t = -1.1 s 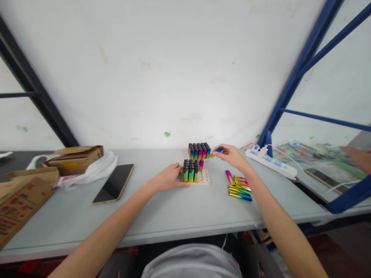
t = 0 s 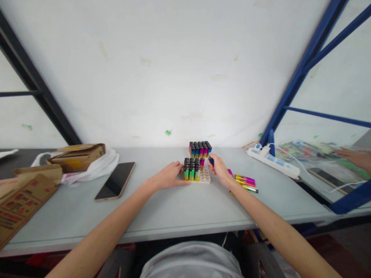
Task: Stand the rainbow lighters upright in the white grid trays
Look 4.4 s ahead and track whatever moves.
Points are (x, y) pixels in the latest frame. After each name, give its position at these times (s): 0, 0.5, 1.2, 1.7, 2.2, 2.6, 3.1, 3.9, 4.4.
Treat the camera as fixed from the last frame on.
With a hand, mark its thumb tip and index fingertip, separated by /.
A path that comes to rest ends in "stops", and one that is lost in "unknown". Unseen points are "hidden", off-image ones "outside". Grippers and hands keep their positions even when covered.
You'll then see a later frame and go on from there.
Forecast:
blue and gold lighter: (212, 161) (211, 156) (206, 162) (202, 165) stops
magenta and gold lighter: (246, 178) (246, 178) (246, 178) (246, 178) (248, 177) (235, 151) (212, 152) (215, 158) (208, 166)
right hand: (208, 152)/(212, 166) (212, 150)/(207, 159) (201, 163)/(202, 165) (204, 166)/(208, 171) (246, 177)/(251, 181) (232, 147)/(233, 149) (207, 150)/(211, 158) (207, 155)/(216, 164) (203, 161)/(207, 167)

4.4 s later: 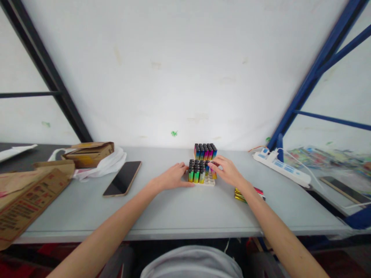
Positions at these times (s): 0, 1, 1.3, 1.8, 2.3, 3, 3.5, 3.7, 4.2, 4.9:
magenta and gold lighter: (214, 169) (209, 170) stops
magenta and gold lighter: (236, 180) (236, 180) (236, 180) (236, 180) (221, 161) (220, 163) (220, 163) (218, 162) (213, 173) (209, 175)
right hand: (209, 163)/(212, 169) (207, 168)/(212, 176) (205, 169)/(213, 177) (238, 174)/(240, 176) (216, 156)/(218, 160) (213, 160)/(219, 168) (212, 160)/(218, 169) (210, 159)/(213, 166) (208, 169)/(211, 173) (206, 174)/(215, 179)

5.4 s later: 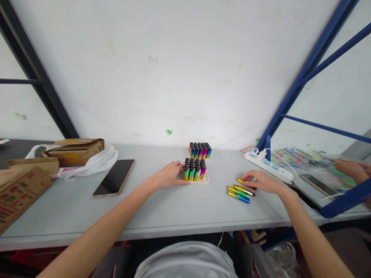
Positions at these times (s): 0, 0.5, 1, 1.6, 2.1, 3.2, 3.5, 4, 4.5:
red and gold lighter: (246, 184) (227, 158) (216, 160) (217, 162) (215, 163) (206, 170) (206, 172) (203, 172) (202, 175)
right hand: (242, 183)/(243, 182) (221, 158)/(223, 159) (211, 156)/(211, 161) (207, 158)/(214, 168) (207, 160)/(214, 169) (202, 172)/(204, 170) (202, 174)/(203, 171) (202, 175)/(199, 165) (229, 169)/(228, 170)

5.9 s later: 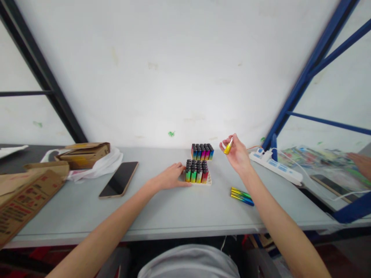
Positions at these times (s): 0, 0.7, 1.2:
silver and gold lighter: (229, 146) (216, 160) (213, 162)
right hand: (233, 135)/(230, 139) (212, 150)/(216, 164) (209, 154)/(213, 166)

